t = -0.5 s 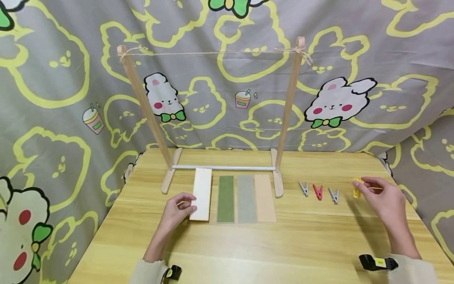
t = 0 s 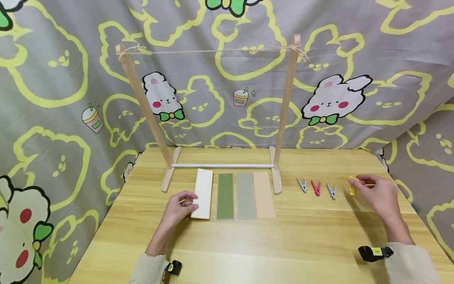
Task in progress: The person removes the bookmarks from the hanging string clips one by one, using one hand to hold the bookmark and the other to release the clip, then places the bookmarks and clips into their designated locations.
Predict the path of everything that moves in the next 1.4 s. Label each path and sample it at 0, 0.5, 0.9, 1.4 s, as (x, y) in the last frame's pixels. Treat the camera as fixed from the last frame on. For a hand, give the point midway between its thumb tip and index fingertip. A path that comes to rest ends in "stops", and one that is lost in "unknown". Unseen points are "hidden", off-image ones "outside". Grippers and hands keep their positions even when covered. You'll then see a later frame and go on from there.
yellow clip: (353, 186) (349, 193) stops
right hand: (357, 180) (352, 188) (351, 189) (349, 191)

